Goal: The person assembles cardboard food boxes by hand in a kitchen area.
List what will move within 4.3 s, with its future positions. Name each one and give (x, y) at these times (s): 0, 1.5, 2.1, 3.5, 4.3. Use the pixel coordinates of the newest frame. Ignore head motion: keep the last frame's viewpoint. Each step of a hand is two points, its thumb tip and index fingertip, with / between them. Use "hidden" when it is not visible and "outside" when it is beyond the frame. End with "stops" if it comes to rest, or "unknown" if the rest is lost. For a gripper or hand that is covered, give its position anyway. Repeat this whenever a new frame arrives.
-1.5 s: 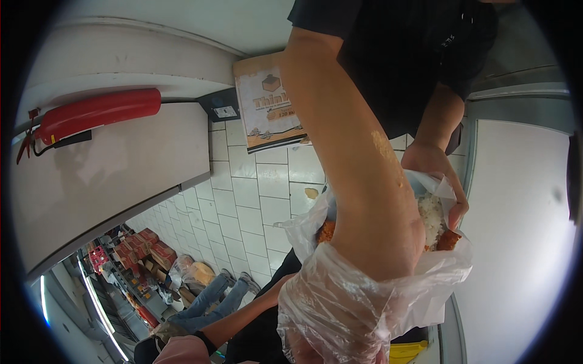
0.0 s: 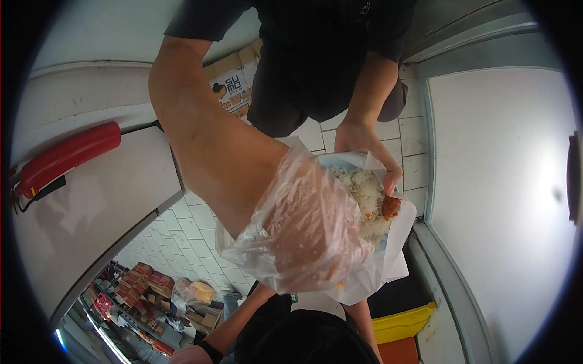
green, yellow and orange printed food box: (319, 303) (332, 301) (257, 327) (366, 307) (374, 315)
left hand: (287, 277)/(287, 267) (273, 280)/(283, 264) (212, 276)/(204, 250) (358, 348)/(360, 335) (325, 346)/(325, 334)
right hand: (338, 286)/(341, 277) (355, 309)/(368, 290) (283, 324)/(263, 314) (373, 304)/(371, 283) (356, 312)/(352, 304)

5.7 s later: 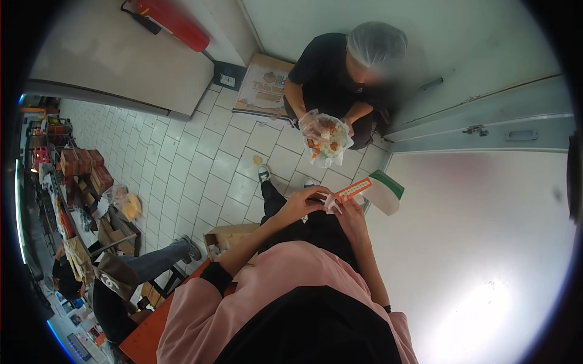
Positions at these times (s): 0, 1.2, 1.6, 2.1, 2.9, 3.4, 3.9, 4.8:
green, yellow and orange printed food box: (369, 192) (381, 224) (387, 220) (369, 208) (255, 195) (171, 225) (157, 250) (108, 167)
left hand: (324, 208)/(330, 193) (330, 203)/(330, 193) (334, 208)/(335, 201) (326, 215)/(323, 207) (239, 211)/(237, 207) (166, 236)/(147, 234) (151, 257)/(151, 259) (105, 182)/(106, 180)
right hand: (345, 198)/(339, 194) (339, 205)/(343, 204) (343, 207)/(349, 203) (334, 219)/(335, 212) (250, 211)/(246, 205) (165, 210)/(162, 212) (150, 239)/(149, 237) (109, 154)/(108, 156)

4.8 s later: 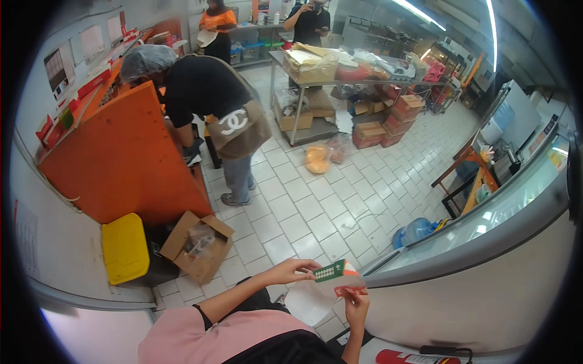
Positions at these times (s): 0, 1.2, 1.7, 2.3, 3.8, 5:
green, yellow and orange printed food box: (326, 286) (338, 145) (323, 107) (271, 76) (229, 81) (218, 77)
left hand: (313, 275)/(318, 269) (315, 140)/(335, 144) (312, 106)/(308, 114) (290, 83)/(273, 83) (228, 79)/(227, 84) (217, 74)/(211, 73)
right hand: (340, 293)/(340, 288) (359, 156)/(351, 156) (342, 106)/(339, 110) (276, 66)/(278, 66) (243, 78)/(232, 77) (225, 78)/(211, 78)

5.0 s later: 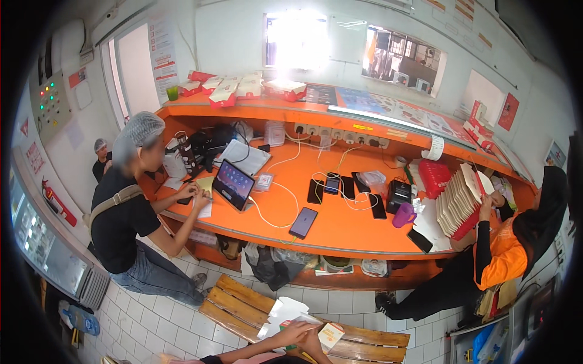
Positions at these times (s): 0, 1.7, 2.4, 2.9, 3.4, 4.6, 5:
green, yellow and orange printed food box: (299, 331) (255, 329) (269, 332) (272, 337) (343, 335) (325, 343) (325, 343)
left hand: (306, 332)/(317, 323) (257, 309)/(267, 312) (273, 316)/(277, 314) (253, 328)/(257, 322) (218, 342)/(220, 340) (213, 351)/(215, 351) (208, 351)/(210, 352)
right hand: (289, 342)/(310, 320) (257, 334)/(279, 310) (261, 334)/(277, 311) (275, 357)/(292, 340) (321, 346)/(348, 349) (290, 344)/(302, 341) (281, 347)/(295, 348)

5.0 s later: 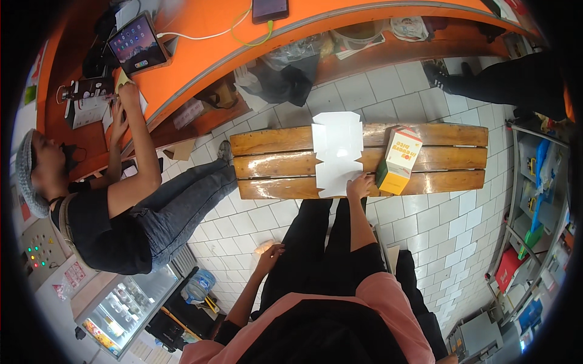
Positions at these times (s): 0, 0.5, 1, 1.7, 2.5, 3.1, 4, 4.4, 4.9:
flat white cardboard box blank: (338, 155) (338, 153) (337, 154) (295, 204) (166, 312) (138, 349) (119, 322) (114, 314) (92, 281)
left hand: (280, 249)/(283, 246) (280, 249)/(284, 246) (280, 251)/(284, 247) (276, 216)/(290, 210) (178, 277)/(179, 266) (164, 325)/(166, 320) (136, 310)/(137, 307) (135, 303)/(127, 300) (116, 276)/(113, 274)
right hand: (349, 182)/(364, 174) (349, 180)/(365, 172) (352, 178)/(363, 174) (347, 193)/(348, 186) (217, 235)/(207, 224) (181, 324)/(173, 326) (147, 308)/(141, 309) (137, 300)/(131, 298) (114, 274)/(110, 272)

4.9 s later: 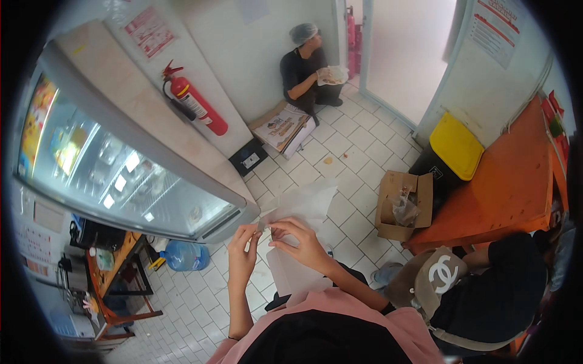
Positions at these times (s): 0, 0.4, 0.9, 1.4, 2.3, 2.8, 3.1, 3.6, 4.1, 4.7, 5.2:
flat white cardboard box blank: (296, 232) (295, 188) (241, 181) (283, 146) (292, 83) (289, 80) (289, 72) (295, 67) (308, 65) (312, 79) (326, 75)
left hand: (260, 237)/(260, 228) (266, 190)/(267, 185) (233, 183)/(230, 181) (275, 149)/(272, 148) (277, 92)/(273, 94) (279, 89)/(273, 91) (284, 83)/(279, 82) (285, 75)/(276, 76) (293, 71)/(287, 72) (293, 79)/(287, 78) (300, 71)/(296, 70)
right hand: (276, 244)/(274, 226) (283, 191)/(283, 180) (348, 162)/(349, 156) (345, 151)/(343, 146) (305, 107)/(297, 100) (307, 108)/(302, 101) (306, 104)/(306, 97) (308, 95)/(303, 85) (314, 82)/(308, 76) (307, 93)/(303, 87) (316, 72)/(316, 63)

